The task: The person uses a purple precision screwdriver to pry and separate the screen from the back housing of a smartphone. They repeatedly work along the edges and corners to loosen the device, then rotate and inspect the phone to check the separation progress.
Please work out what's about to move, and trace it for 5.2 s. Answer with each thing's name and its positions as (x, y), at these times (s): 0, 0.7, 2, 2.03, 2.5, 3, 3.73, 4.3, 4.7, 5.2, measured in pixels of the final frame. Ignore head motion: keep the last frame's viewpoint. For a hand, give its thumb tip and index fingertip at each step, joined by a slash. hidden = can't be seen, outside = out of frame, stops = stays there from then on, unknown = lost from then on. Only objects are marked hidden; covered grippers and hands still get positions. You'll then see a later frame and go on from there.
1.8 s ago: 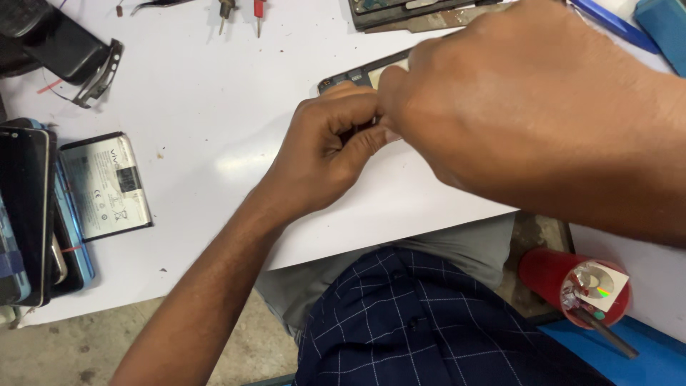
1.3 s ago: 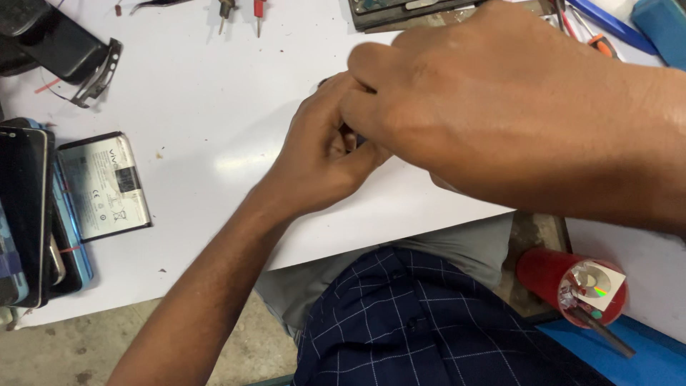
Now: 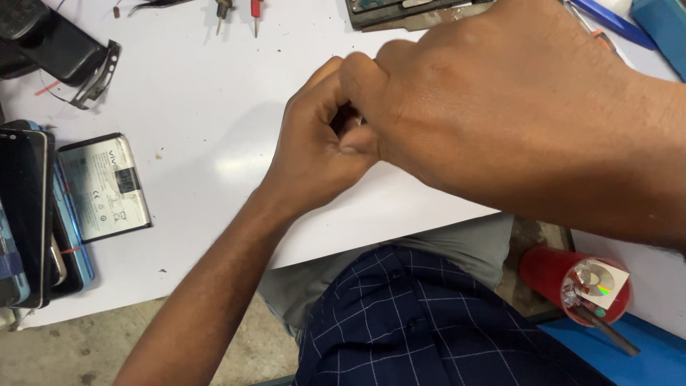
black smartphone with back cover removed: hidden hidden (422, 53) (424, 50) (417, 50) (411, 53) (411, 68) (398, 73) stops
purple precision screwdriver: hidden hidden hidden hidden hidden hidden (408, 109) (401, 91) stops
right hand: (396, 134)/(416, 91) (410, 125)/(393, 93) (431, 143)/(389, 96) (420, 139)/(392, 89) (435, 152)/(379, 121) (385, 136)/(368, 102) (393, 121)/(399, 96) (387, 117)/(398, 78) (403, 96)/(383, 81) (405, 96)/(389, 90)

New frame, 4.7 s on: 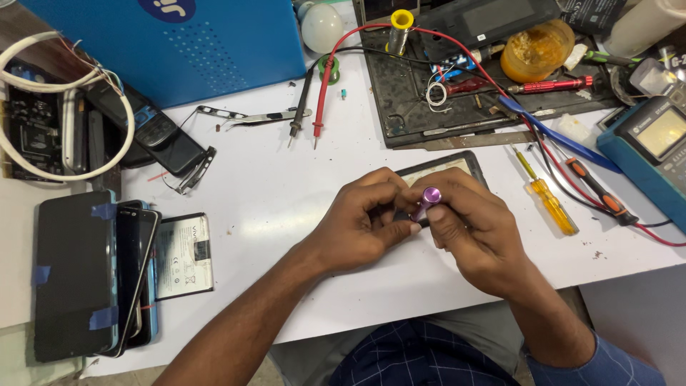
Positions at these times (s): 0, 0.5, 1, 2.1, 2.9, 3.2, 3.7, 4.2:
black smartphone with back cover removed: (424, 189) (424, 189) (423, 188) (423, 194) (425, 203) (426, 203) (430, 185) (429, 184)
purple precision screwdriver: (426, 203) (427, 204) (430, 203) (490, 178) (486, 208) (487, 213) (507, 192) (504, 185)
left hand: (418, 230)/(414, 215) (414, 235)/(415, 216) (397, 234)/(410, 210) (387, 249)/(365, 184) (355, 220)/(365, 204) (356, 217)/(364, 202) (374, 197)/(363, 146) (375, 197)/(371, 168)
right hand: (429, 212)/(414, 199) (430, 211)/(417, 204) (424, 214)/(420, 202) (454, 201)/(488, 175) (476, 206)/(473, 181) (476, 211)/(476, 187) (479, 192)/(481, 192) (479, 194)/(480, 176)

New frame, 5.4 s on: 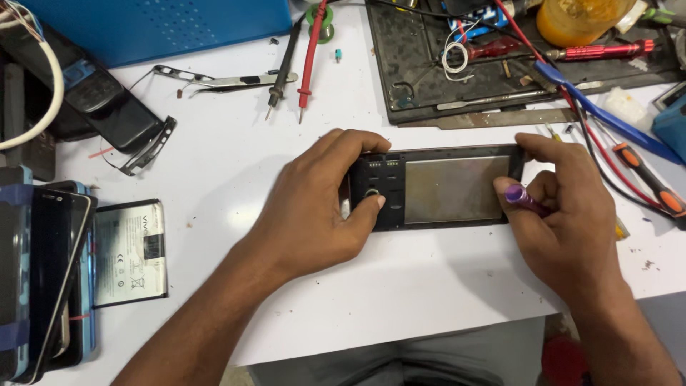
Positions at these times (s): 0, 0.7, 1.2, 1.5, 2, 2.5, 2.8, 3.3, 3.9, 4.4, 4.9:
black smartphone with back cover removed: (435, 188) (428, 198) (428, 197) (422, 197) (422, 196) (417, 189) stops
purple precision screwdriver: (530, 203) (593, 192) (590, 225) (488, 228) (470, 223) (443, 229) (443, 221) (441, 214) (441, 212) (444, 210) (439, 213)
left hand: (375, 207)/(380, 154) (377, 259)/(380, 163) (378, 256)/(381, 166) (379, 260)/(380, 167) (380, 259)/(379, 170) (398, 243)/(413, 216) (419, 244)/(410, 235) (413, 248)/(416, 225) (408, 244)/(419, 223) (414, 248)/(409, 222) (417, 252)/(404, 226)
right hand: (504, 186)/(526, 147) (564, 186)/(547, 181) (587, 227)/(563, 200) (461, 225)/(475, 203) (438, 219)/(455, 205) (425, 240)/(465, 200) (439, 236)/(437, 205) (451, 212)/(438, 191) (451, 212)/(437, 194) (443, 212)/(450, 192) (437, 219)/(443, 195)

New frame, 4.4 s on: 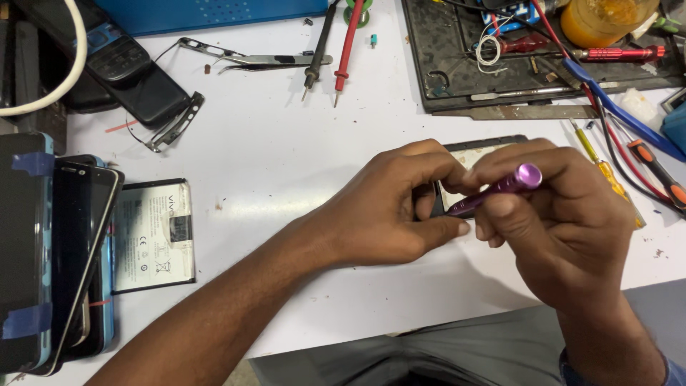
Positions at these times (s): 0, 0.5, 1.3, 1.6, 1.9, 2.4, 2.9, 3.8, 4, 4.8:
black smartphone with back cover removed: (461, 177) (463, 175) (466, 181) (464, 157) (459, 156) (492, 191) (469, 141) (448, 142) (456, 172) (473, 195)
purple precision screwdriver: (493, 192) (492, 194) (540, 163) (545, 168) (544, 158) (557, 217) (565, 176) (531, 143) (538, 21) (541, 88)
left hand: (458, 230)/(453, 205) (459, 234)/(446, 209) (412, 228)/(393, 159) (407, 187)/(413, 124) (404, 189)/(385, 114) (395, 191)/(411, 169) (421, 145)/(411, 133) (405, 131)/(390, 89) (422, 158)/(413, 102) (425, 239)/(397, 169)
right hand: (495, 193)/(497, 175) (492, 199)/(495, 177) (502, 183)/(541, 157) (493, 190)/(545, 137) (495, 194)/(540, 147) (528, 206)/(552, 186) (529, 172)/(586, 129) (493, 117)/(512, 125) (512, 40)/(527, 43) outside

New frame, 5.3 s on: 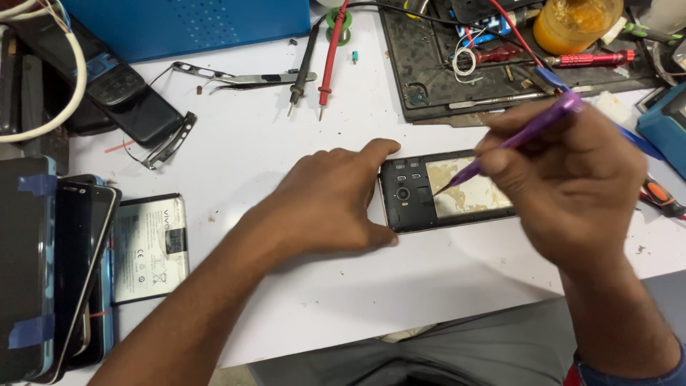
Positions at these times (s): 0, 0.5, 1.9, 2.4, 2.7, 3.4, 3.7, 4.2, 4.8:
black smartphone with back cover removed: (452, 191) (447, 190) (443, 168) (449, 183) (443, 184) (454, 176) (451, 180) (451, 183) (439, 193)
purple precision screwdriver: (510, 143) (447, 187) hidden (452, 199) (450, 197) (463, 218) (453, 211) (457, 206) (430, 207)
left hand: (388, 244)/(390, 147) (377, 234)/(389, 152) (391, 226)/(394, 167) (395, 222)/(400, 183) (393, 221)/(401, 162) (392, 221)/(402, 164) (393, 219)/(402, 166) (397, 221)/(400, 170) (403, 234)/(410, 218)
right hand: (491, 154)/(505, 126) (431, 203)/(443, 171) (409, 244)/(430, 212) (477, 168)/(431, 207) (486, 174)/(459, 180) (481, 160)/(455, 235) (491, 165)/(454, 197) (509, 158)/(451, 208) (452, 151)/(430, 193)

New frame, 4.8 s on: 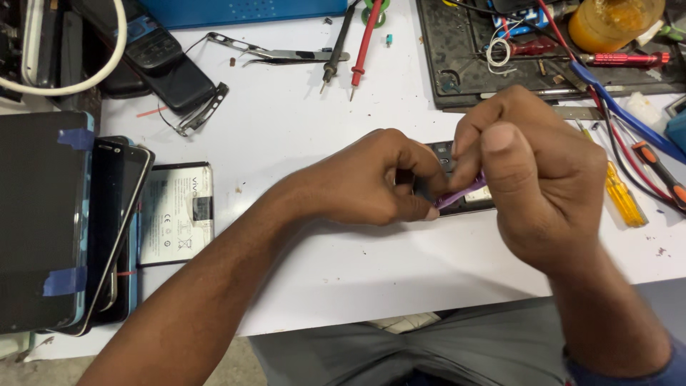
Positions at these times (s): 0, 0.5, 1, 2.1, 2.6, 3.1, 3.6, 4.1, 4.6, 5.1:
black smartphone with back cover removed: (467, 180) (480, 174) (472, 195) (443, 191) (442, 183) (449, 202) (455, 198) (483, 176) (483, 171) (484, 170)
purple precision screwdriver: (461, 191) (447, 203) (453, 196) (445, 202) (465, 186) (450, 202) (450, 197) (426, 123) (392, 77) (393, 76)
left hand: (428, 218)/(434, 203) (437, 226)/(436, 201) (453, 227)/(450, 196) (434, 225)/(437, 202) (447, 226)/(440, 197) (433, 221)/(427, 206) (431, 219)/(433, 201) (434, 176)/(432, 165) (397, 117)/(402, 129) (402, 114)/(402, 129)
right hand: (499, 129)/(466, 174) (451, 203)/(473, 175) (451, 221)/(462, 175) (457, 202)/(458, 165) (453, 214)/(470, 172) (479, 216)/(444, 177) (477, 197)/(447, 173) (468, 164)/(475, 121) (438, 227)/(429, 214) (433, 213)/(440, 199)

